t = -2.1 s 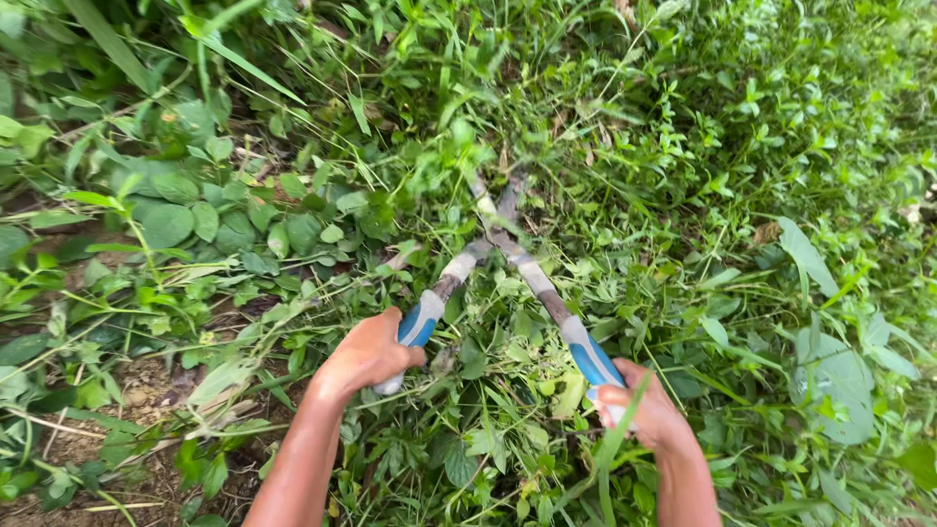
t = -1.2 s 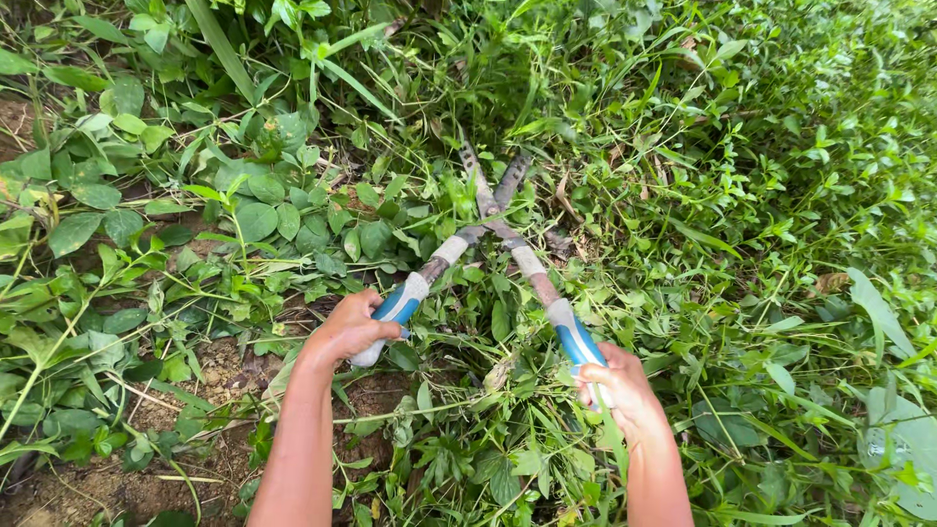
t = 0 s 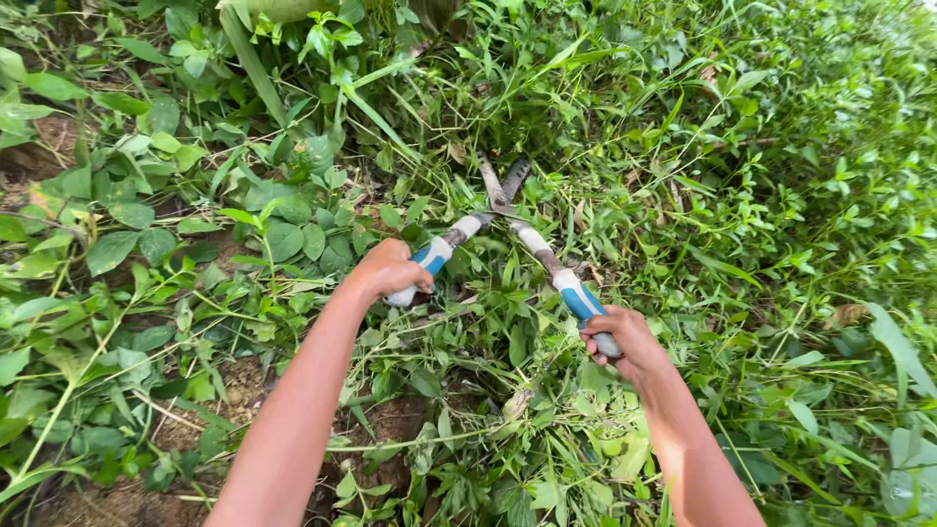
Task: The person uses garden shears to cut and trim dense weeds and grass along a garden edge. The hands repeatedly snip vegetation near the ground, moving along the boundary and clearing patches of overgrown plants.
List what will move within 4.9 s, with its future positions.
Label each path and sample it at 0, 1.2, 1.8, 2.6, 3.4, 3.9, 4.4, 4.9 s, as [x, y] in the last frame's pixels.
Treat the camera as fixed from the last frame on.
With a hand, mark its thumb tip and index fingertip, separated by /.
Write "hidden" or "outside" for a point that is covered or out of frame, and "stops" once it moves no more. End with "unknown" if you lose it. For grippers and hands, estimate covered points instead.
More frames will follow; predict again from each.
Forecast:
garden shears with blue and grey handles: [501, 211] [510, 227] [538, 202] [392, 197] [381, 121] [407, 156] [421, 159] [431, 185]
left hand: [424, 285]/[407, 280] [405, 322]/[395, 299] [502, 299]/[486, 276] [301, 359]/[278, 326] [332, 257]/[314, 235] [299, 266]/[298, 243] [364, 286]/[347, 269] [350, 293]/[342, 277]
right hand: [588, 326]/[590, 320] [599, 376]/[597, 364] [580, 326]/[586, 318] [522, 354]/[515, 338] [468, 270]/[471, 255] [529, 295]/[530, 286] [482, 303]/[488, 294] [507, 327]/[506, 321]

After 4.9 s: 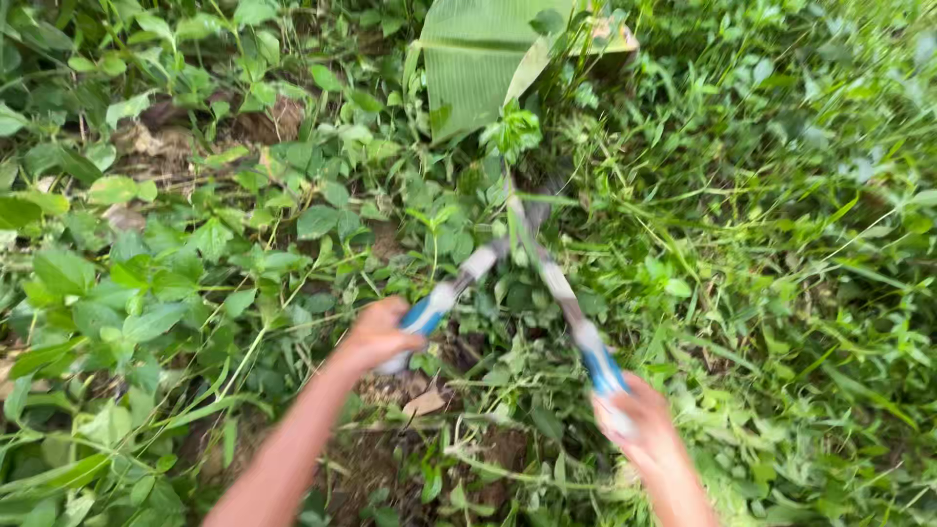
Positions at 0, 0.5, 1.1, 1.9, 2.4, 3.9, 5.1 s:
garden shears with blue and grey handles: [521, 239] [514, 219] [577, 240] [486, 162] [466, 164] [536, 254] [473, 179]
left hand: [441, 347]/[430, 328] [483, 353]/[455, 327] [522, 350]/[507, 325] [396, 310]/[393, 289] [398, 314]/[404, 283] [498, 360]/[489, 340] [416, 291]/[402, 267]
right hand: [601, 387]/[596, 378] [578, 379]/[577, 370] [663, 391]/[659, 386] [616, 318]/[613, 301] [608, 301]/[597, 292] [583, 402]/[579, 396] [515, 331]/[517, 327]

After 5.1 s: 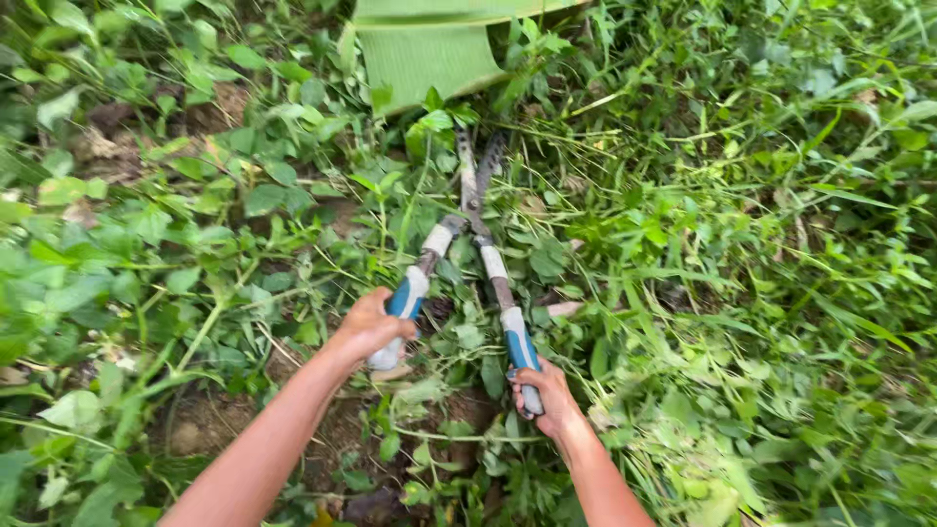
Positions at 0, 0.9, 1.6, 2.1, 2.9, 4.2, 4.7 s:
garden shears with blue and grey handles: [473, 217] [448, 207] [469, 216] [606, 240] [667, 252] [588, 248] [603, 258]
left hand: [410, 334]/[399, 306] [368, 330]/[365, 304] [408, 363]/[401, 330] [540, 342]/[530, 320] [565, 352]/[566, 331] [519, 344]/[506, 325] [525, 349]/[517, 326]
right hand: [516, 375]/[519, 369] [501, 375]/[504, 359] [508, 386]/[513, 376] [634, 393]/[636, 391] [754, 419]/[750, 403] [634, 380]/[633, 376] [663, 396]/[669, 389]

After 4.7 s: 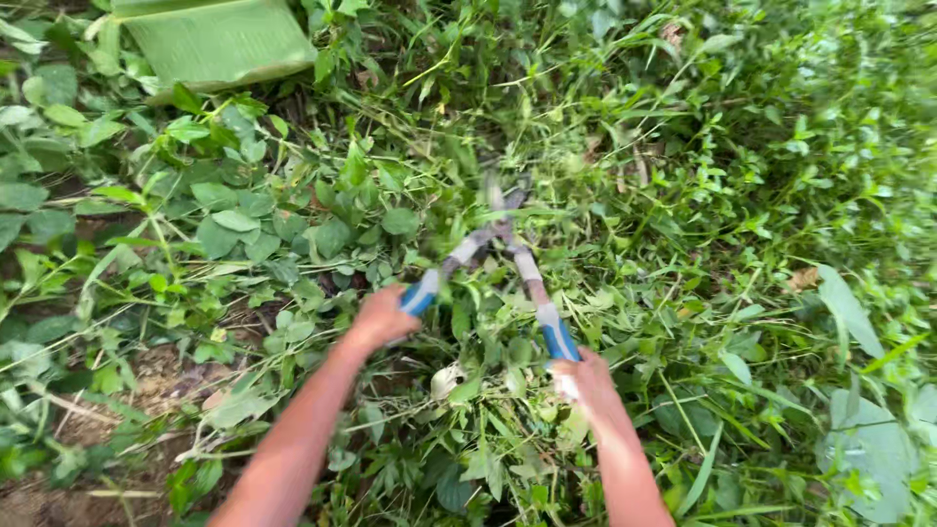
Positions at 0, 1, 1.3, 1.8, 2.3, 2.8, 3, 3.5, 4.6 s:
garden shears with blue and grey handles: [502, 227] [587, 383] [625, 437] [661, 470] outside [717, 510] outside [705, 513] outside
left hand: [417, 328]/[411, 302] [437, 445]/[444, 418] outside/[480, 516] outside/[497, 523] outside outside/[573, 517] outside/[569, 522] outside outside
right hand: [555, 367]/[562, 358] outside outside outside outside outside outside outside outside

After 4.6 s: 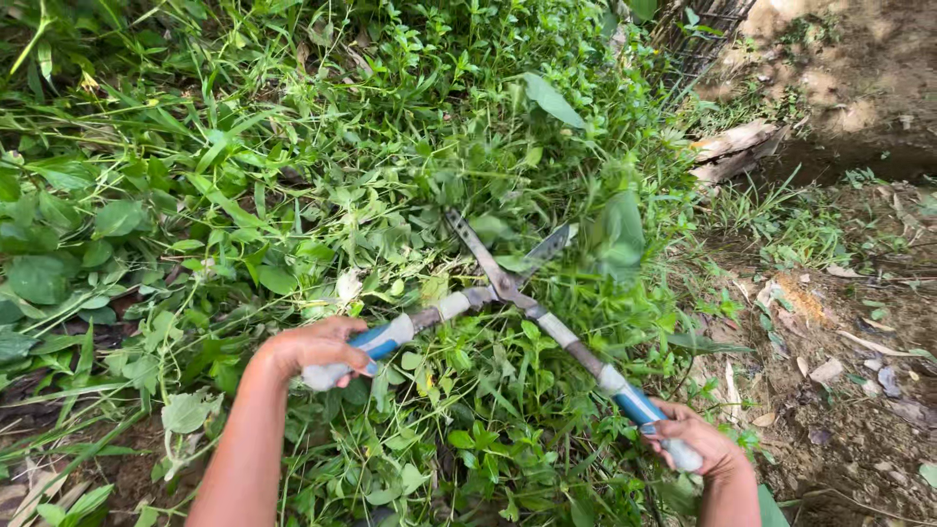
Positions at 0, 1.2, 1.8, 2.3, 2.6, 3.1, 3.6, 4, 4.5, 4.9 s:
garden shears with blue and grey handles: [507, 288] [474, 276] [523, 230] [502, 226] [479, 250] [466, 247] [463, 239] [469, 236] [510, 229] [520, 269]
left hand: [363, 367]/[370, 344] [464, 395]/[452, 384] [467, 355]/[455, 336] [377, 331]/[380, 315] [401, 319]/[397, 318] [385, 337]/[381, 329] [427, 350]/[411, 333] [401, 338]/[397, 317] [435, 328]/[425, 307] [423, 334]/[422, 312]
right hand: [652, 428]/[634, 402] [507, 405]/[510, 391] [581, 391]/[587, 375] [614, 381]/[606, 357] [536, 362]/[538, 358] [524, 360]/[526, 356] [475, 358]/[483, 347] [514, 365]/[526, 348] [562, 376]/[559, 360] [588, 415]/[585, 399]

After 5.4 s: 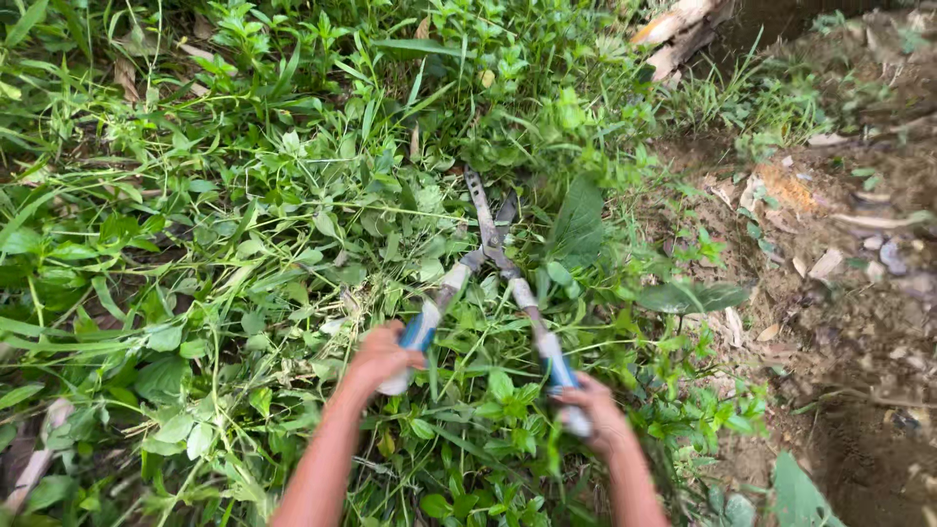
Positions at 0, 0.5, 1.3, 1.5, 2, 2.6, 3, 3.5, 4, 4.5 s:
garden shears with blue and grey handles: [492, 247] [480, 262] [510, 257] [510, 262] [528, 256] [549, 288] [542, 266] [539, 245] [532, 243] [510, 217]
left hand: [437, 362]/[425, 341] [369, 377]/[371, 348] [462, 372]/[446, 349] [450, 369]/[443, 351] [458, 384]/[450, 361] [450, 378]/[447, 358] [475, 348]/[469, 333] [487, 347]/[469, 322] [458, 346]/[442, 318] [448, 308]/[442, 295]
right hand: [549, 390]/[548, 371] [590, 419]/[589, 390] [555, 400]/[555, 384] [553, 408]/[553, 394] [589, 422]/[592, 398] [634, 457]/[624, 435] [577, 406]/[575, 398] [551, 372]/[556, 363] [560, 381]/[560, 367] [563, 334]/[563, 326]

